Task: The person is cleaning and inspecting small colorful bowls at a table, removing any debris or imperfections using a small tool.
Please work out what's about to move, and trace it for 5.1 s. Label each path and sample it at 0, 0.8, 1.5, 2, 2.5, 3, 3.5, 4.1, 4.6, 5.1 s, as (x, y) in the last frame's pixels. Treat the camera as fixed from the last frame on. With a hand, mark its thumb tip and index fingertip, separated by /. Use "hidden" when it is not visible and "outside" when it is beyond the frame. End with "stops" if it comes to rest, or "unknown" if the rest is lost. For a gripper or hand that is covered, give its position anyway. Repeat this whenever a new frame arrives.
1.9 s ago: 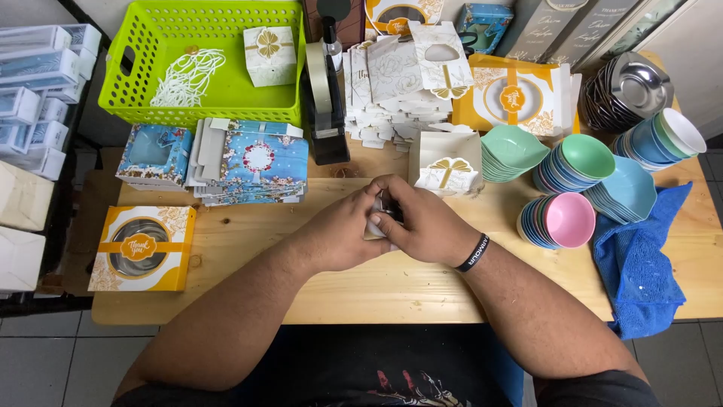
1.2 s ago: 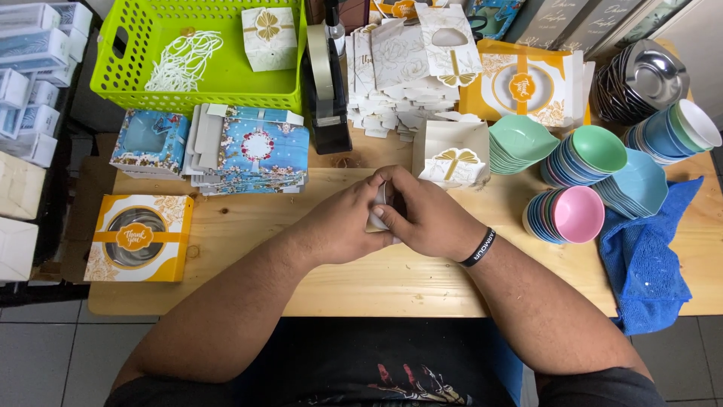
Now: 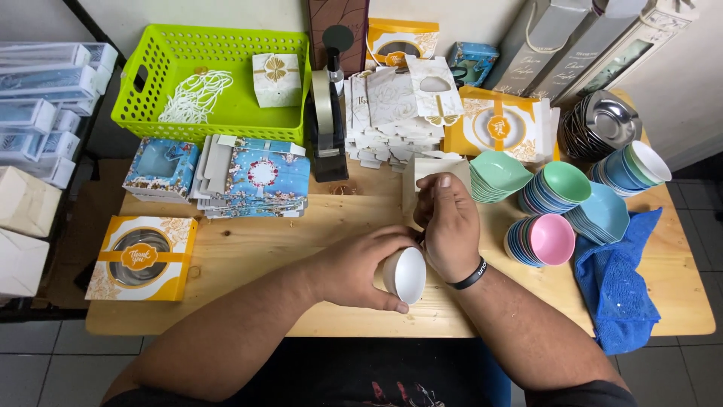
small white bowl: (406, 275) (394, 253) (377, 231) (377, 233) (370, 229) (368, 221) (369, 215) (366, 214) (359, 204) (370, 205)
black thread snips: hidden (421, 197) (403, 226) (405, 232) (401, 238) (398, 233) (401, 226) (394, 216) (380, 204) (394, 208)
left hand: (403, 311)/(416, 247) (394, 292)/(406, 218) (393, 263)/(383, 200) (394, 268)/(386, 205) (385, 262)/(384, 206) (390, 252)/(380, 193) (389, 244)/(375, 186) (387, 238)/(377, 189) (379, 225)/(362, 181) (384, 222)/(371, 183)
right hand: (447, 177)/(419, 184) (418, 196)/(389, 192) (403, 225)/(380, 193) (404, 232)/(381, 204) (402, 243)/(382, 208) (396, 241)/(382, 209) (399, 228)/(380, 199) (401, 224)/(382, 198) (390, 209)/(370, 185) (405, 215)/(385, 190)

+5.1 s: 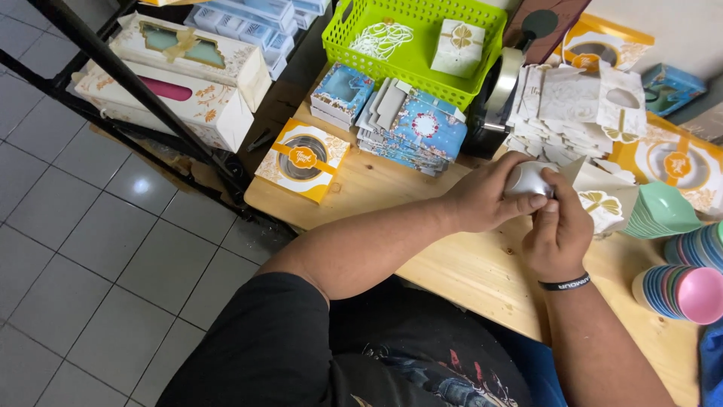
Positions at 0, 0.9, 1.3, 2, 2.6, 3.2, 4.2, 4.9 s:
small white bowl: (529, 182) (552, 185) (530, 201) (532, 200) (530, 184) (533, 183) (535, 185) (541, 183)
black thread snips: (552, 193) (578, 191) (573, 195) (564, 202) (561, 205) (568, 201) stops
left hand: (542, 201)/(533, 164) (569, 223)/(564, 156) (535, 235)/(556, 169) (534, 223)/(555, 171) (535, 221)/(551, 157) (532, 210)/(554, 152) (533, 210)/(557, 155) (534, 202)/(564, 152)
right hand: (563, 203)/(548, 174) (578, 196)/(566, 163) (565, 205)/(546, 177) (567, 206)/(550, 174) (556, 207)/(557, 168) (562, 198)/(556, 172) (564, 198)/(553, 185) (562, 196)/(556, 190)

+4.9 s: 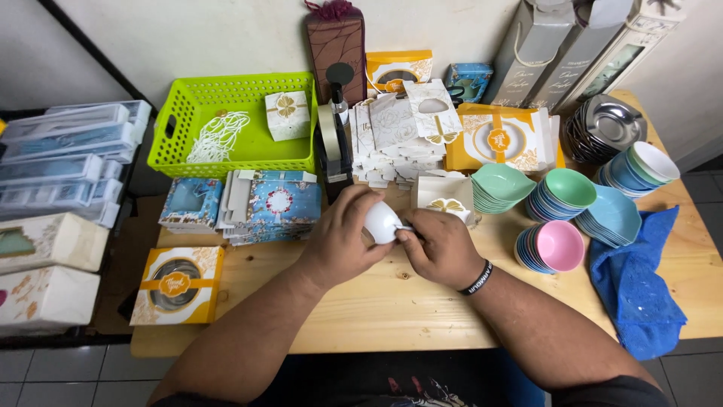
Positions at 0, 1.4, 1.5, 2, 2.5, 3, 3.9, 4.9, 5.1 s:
small white bowl: (382, 223) (378, 301) (378, 300) (379, 304) (378, 303) (378, 305) (358, 274) (459, 181) (459, 191)
black thread snips: (408, 228) (410, 293) (410, 292) (404, 297) (405, 300) (397, 297) (384, 291) (401, 284) (401, 284)
left hand: (389, 237)/(381, 193) (389, 327)/(377, 275) (390, 326)/(377, 275) (393, 331)/(382, 278) (394, 335)/(381, 276) (394, 336)/(381, 277) (372, 296)/(357, 248) (426, 218)/(428, 215) (431, 216)/(437, 223)
right hand: (400, 229)/(397, 222) (397, 303)/(394, 306) (398, 303)/(394, 307) (395, 308)/(395, 313) (394, 311)/(395, 316) (399, 307)/(396, 320) (386, 304)/(381, 289) (461, 203)/(460, 203) (465, 217)/(466, 218)

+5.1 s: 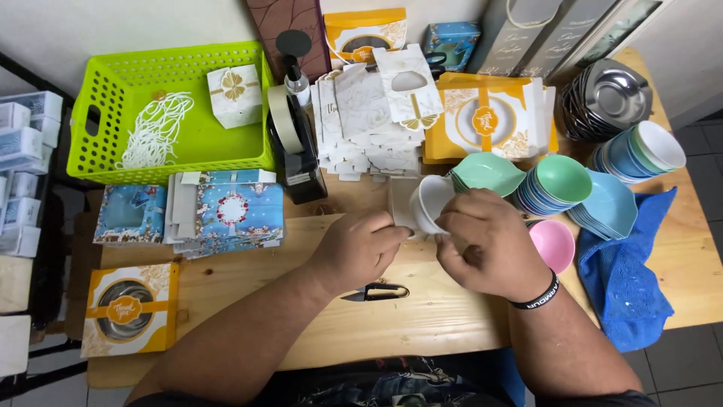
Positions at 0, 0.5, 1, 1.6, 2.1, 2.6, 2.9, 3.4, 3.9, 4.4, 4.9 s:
small white bowl: (433, 203) (416, 205) (407, 221) (407, 221) (388, 241) hidden hidden hidden hidden hidden hidden
white gift box with gold bow: (409, 206) (415, 206) (417, 214) (394, 218) (383, 219) (381, 214) (380, 222) (381, 221) (380, 227) stops
left hand: (401, 230)/(409, 237) (401, 236)/(407, 237) (387, 221)/(387, 192) (381, 224)/(391, 194) (390, 248)/(387, 185) (384, 240)/(374, 179) (383, 225)/(385, 212) (367, 232)/(372, 180) (361, 233)/(370, 218) (366, 226)/(373, 207) (369, 231)/(373, 200)
right hand: (438, 236)/(441, 235) (430, 234)/(418, 219) (442, 222)/(441, 201) (414, 226)/(413, 214) (407, 229)/(404, 210) (406, 235)/(401, 216) (397, 258)/(387, 223) (400, 237)/(396, 211) (396, 237)/(388, 209) (389, 239)/(381, 225) (393, 224)/(374, 221)

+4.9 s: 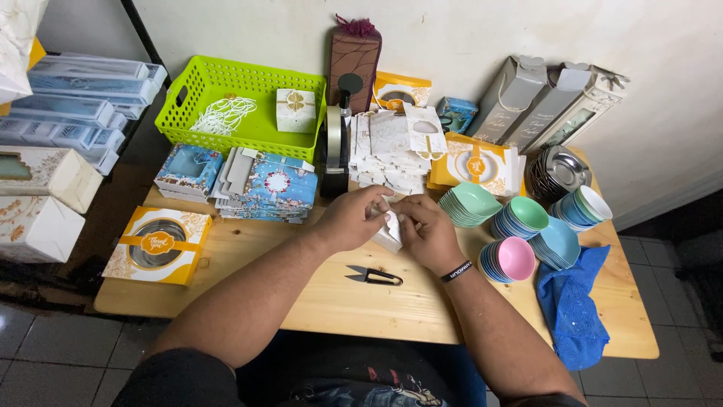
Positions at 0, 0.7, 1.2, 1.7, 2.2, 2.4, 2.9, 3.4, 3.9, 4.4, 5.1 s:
white gift box with gold bow: (387, 227) (390, 228) (390, 229) (389, 241) (390, 252) (390, 253) (392, 264) (387, 255) (385, 254) (379, 253) (387, 227)
left hand: (385, 217)/(392, 195) (384, 218)/(386, 213) (387, 216)/(389, 214) (385, 241)/(388, 221) (388, 249)/(397, 236) (385, 246)/(394, 235) (390, 248)/(394, 247) (384, 238)/(380, 240) (383, 237)/(377, 237) (380, 238)/(381, 227) (390, 224)/(380, 189)
right hand: (405, 213)/(392, 207) (399, 215)/(397, 200) (404, 218)/(404, 218) (411, 221)/(401, 216) (412, 229)/(404, 222) (405, 237)/(400, 223) (407, 238)/(409, 234) (401, 244)/(402, 241) (402, 244)/(405, 244) (393, 261)/(395, 255) (392, 252)/(402, 200)

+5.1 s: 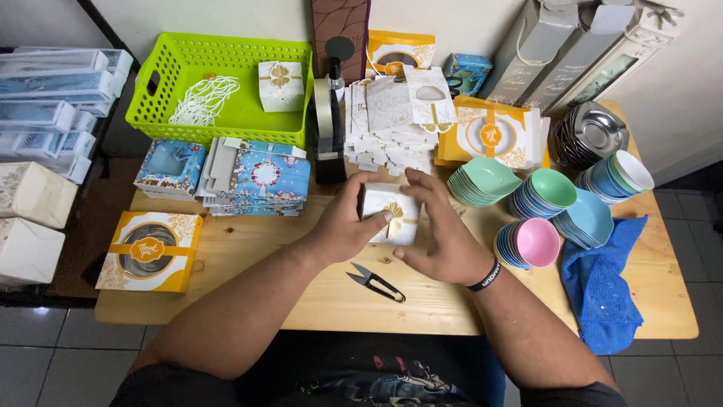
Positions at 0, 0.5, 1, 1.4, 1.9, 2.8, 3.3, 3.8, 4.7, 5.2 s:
white gift box with gold bow: (391, 215) (391, 215) (406, 199) (301, 97) (275, 108) stops
left hand: (391, 215)/(379, 175) (392, 214)/(377, 175) (367, 183)/(371, 164) (386, 214)/(395, 202) (378, 214)/(381, 218) (383, 232)/(384, 230) (393, 229)/(399, 205) (391, 222)/(396, 201) (407, 205)/(403, 201) (396, 226)/(400, 200)
right hand: (393, 250)/(402, 190) (390, 234)/(400, 178) (396, 232)/(404, 193) (291, 129)/(295, 80) (263, 127)/(270, 100) (241, 142)/(240, 131) unknown

